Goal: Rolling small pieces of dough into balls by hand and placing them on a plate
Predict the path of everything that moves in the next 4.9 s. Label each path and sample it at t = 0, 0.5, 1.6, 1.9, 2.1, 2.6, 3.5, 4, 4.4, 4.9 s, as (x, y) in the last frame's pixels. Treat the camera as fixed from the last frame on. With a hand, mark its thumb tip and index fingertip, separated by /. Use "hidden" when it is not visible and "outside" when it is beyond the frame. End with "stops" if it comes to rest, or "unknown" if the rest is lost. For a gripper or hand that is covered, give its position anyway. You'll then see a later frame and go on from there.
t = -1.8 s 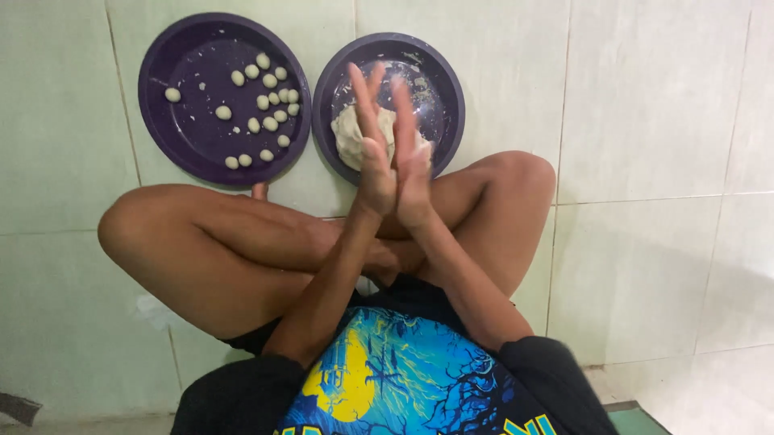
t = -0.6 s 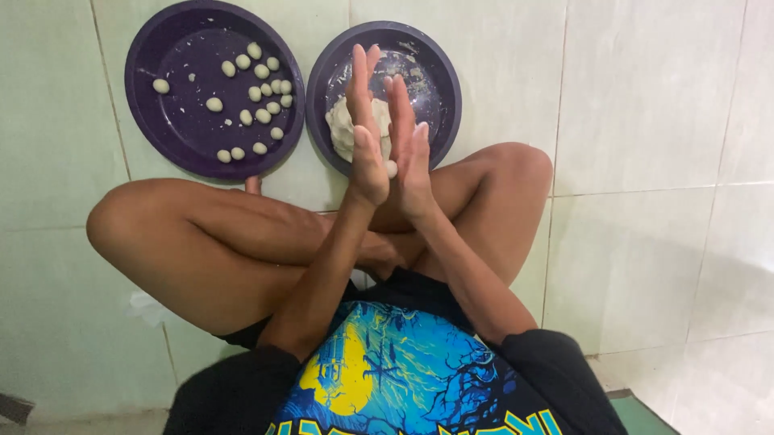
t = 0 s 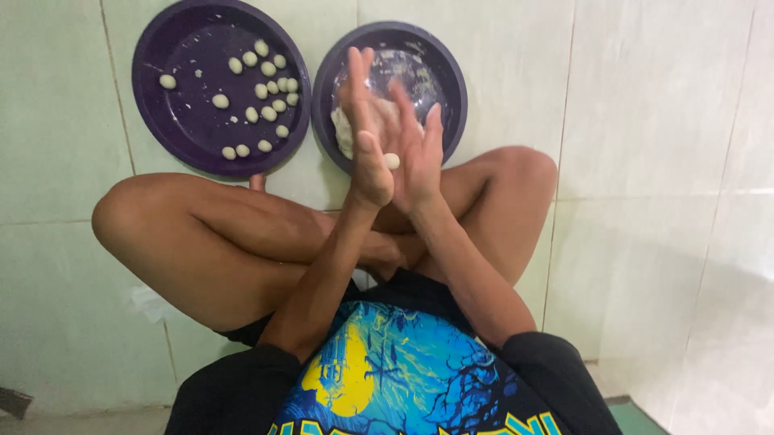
small white dough ball: (391, 161) (380, 82) (247, 117) stops
left hand: (367, 132)/(356, 56) (330, 111)/(338, 122) (387, 148)/(377, 120) (391, 152)/(381, 116) (392, 150)/(381, 113) (391, 151)/(382, 108) (401, 140)/(396, 109) (385, 130)/(383, 124) (398, 144)/(392, 125) (401, 147)/(380, 106)
right hand: (431, 110)/(393, 85) (377, 58)/(368, 62) (412, 129)/(414, 131) (409, 135)/(412, 137) (416, 137)/(410, 130) (405, 137)/(396, 124) (412, 131)/(409, 113) (400, 143)/(395, 124) (404, 136)/(401, 122) (406, 135)/(406, 122)

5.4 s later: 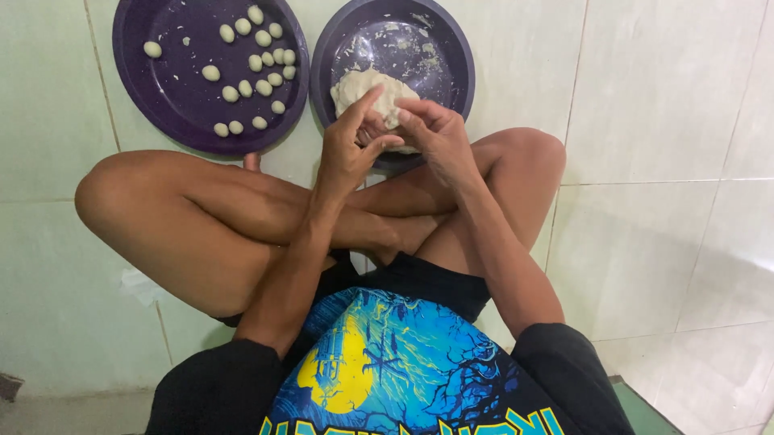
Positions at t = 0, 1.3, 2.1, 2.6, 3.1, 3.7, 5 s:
small white dough ball: (391, 118) (387, 122) (402, 125) (414, 128) hidden hidden (409, 150)
left hand: (404, 136)/(386, 114) (391, 121)/(374, 94) (366, 115)/(371, 36) (395, 141)/(397, 43) (377, 123)/(374, 21) (389, 146)/(390, 40) (396, 142)/(384, 51)
right hand: (404, 116)/(400, 106) (398, 112)/(394, 100) (398, 103)/(403, 58) (452, 96)/(437, 46) (429, 124)/(415, 70) (429, 118)/(419, 59) (417, 101)/(418, 48)

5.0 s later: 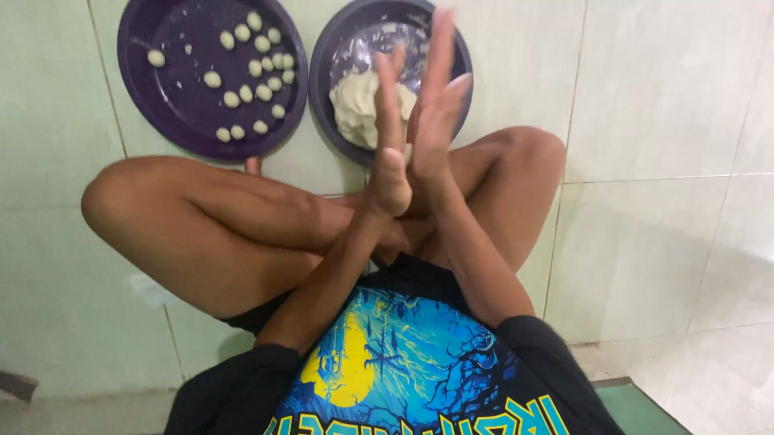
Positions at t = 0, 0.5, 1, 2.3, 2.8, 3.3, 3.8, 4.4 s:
small white dough ball: (408, 152) hidden hidden (405, 167) (395, 175) (395, 174) (373, 125) (267, 73)
left hand: (392, 145)/(380, 55) (368, 126)/(353, 38) (386, 143)/(378, 61) (385, 161)/(391, 81) (370, 159)/(376, 68) (374, 156)/(374, 63) (337, 122)/(340, 54) (345, 117)/(347, 113)
right hand: (415, 102)/(416, 50) (427, 112)/(422, 59) (434, 104)/(431, 53) (429, 131)/(404, 85) (417, 140)/(398, 88) (424, 141)/(399, 88) (402, 114)/(375, 111) (372, 57)/(353, 42)

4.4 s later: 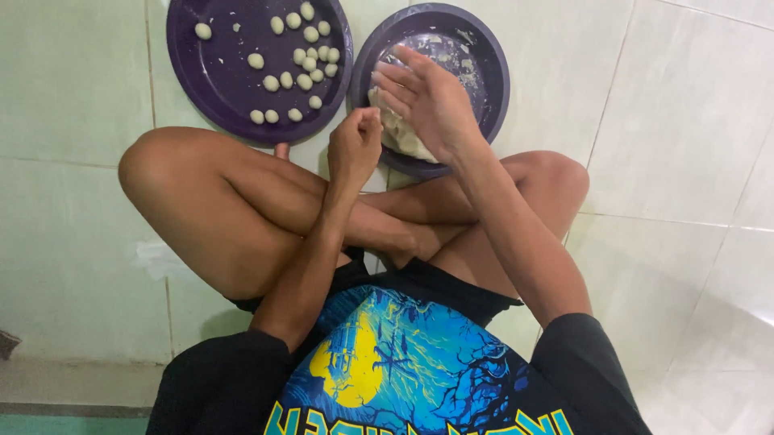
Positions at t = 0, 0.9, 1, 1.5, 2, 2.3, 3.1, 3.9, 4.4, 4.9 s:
left hand: (376, 119)/(378, 116) (412, 139)/(416, 107) (412, 136)/(416, 108) (416, 134)/(415, 112) (418, 138)/(416, 112) (410, 134)/(412, 105) (437, 118)/(440, 77) (426, 135)/(429, 78) (435, 149)/(437, 79) (421, 150)/(433, 75)
right hand: (418, 64)/(397, 49) (425, 136)/(424, 123) (427, 133)/(428, 129) (433, 148)/(431, 119) (439, 137)/(438, 138) (458, 116)/(449, 112) (476, 100)/(456, 73) (481, 119)/(460, 68) (420, 127)/(459, 80) (445, 149)/(420, 124)

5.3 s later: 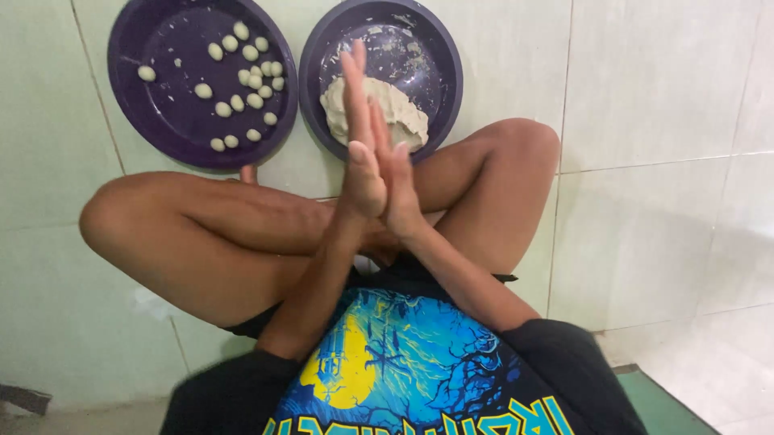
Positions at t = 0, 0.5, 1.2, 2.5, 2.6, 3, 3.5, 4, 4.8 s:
left hand: (362, 152)/(353, 67) (383, 172)/(378, 90) (384, 155)/(381, 88) (404, 130)/(388, 92) (386, 112)/(376, 67) (355, 101)/(343, 51) (380, 131)/(362, 78) (376, 96)/(357, 41) (405, 101)/(382, 47)
right hand: (406, 135)/(372, 117) (422, 107)/(419, 59) (411, 118)/(400, 73) (416, 112)/(391, 66) (417, 106)/(390, 61) (397, 106)/(370, 66) (424, 92)/(406, 55) (400, 104)/(370, 61) (416, 93)/(386, 42)

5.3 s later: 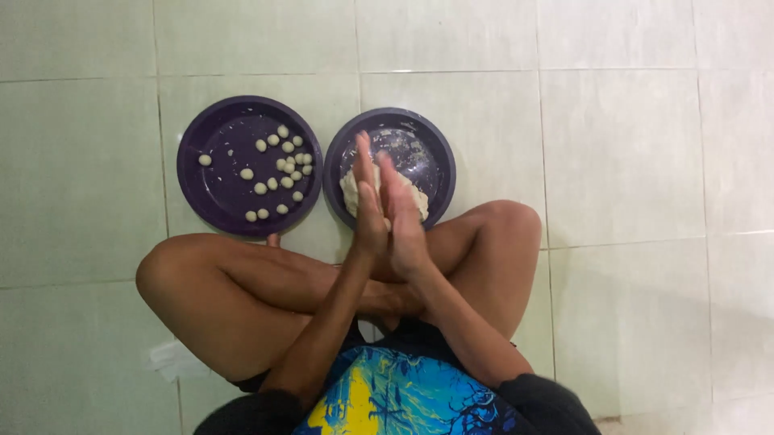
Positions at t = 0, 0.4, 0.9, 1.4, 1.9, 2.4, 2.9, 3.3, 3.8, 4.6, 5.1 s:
small white dough ball: (387, 225) (394, 225) (383, 216) (373, 208) (367, 186) (363, 168) (216, 164) stops
left hand: (369, 184)/(365, 139) (379, 201)/(375, 152) (363, 176)/(362, 122) (325, 167)/(331, 113) (353, 189)/(359, 138) (337, 195)/(344, 191) (350, 196)/(357, 189) (373, 208)/(374, 182) (382, 214)/(377, 186) (382, 212)/(377, 184) (372, 197)/(374, 175)
right hand: (410, 181)/(389, 143) (415, 175)/(398, 136) (406, 178)/(384, 139) (408, 171)/(356, 160) (392, 179)/(365, 182) (359, 156)/(348, 153) (391, 158)/(375, 146) (396, 218)/(392, 187) (408, 213)/(395, 196) (395, 210)/(389, 200) (400, 182)/(395, 172)

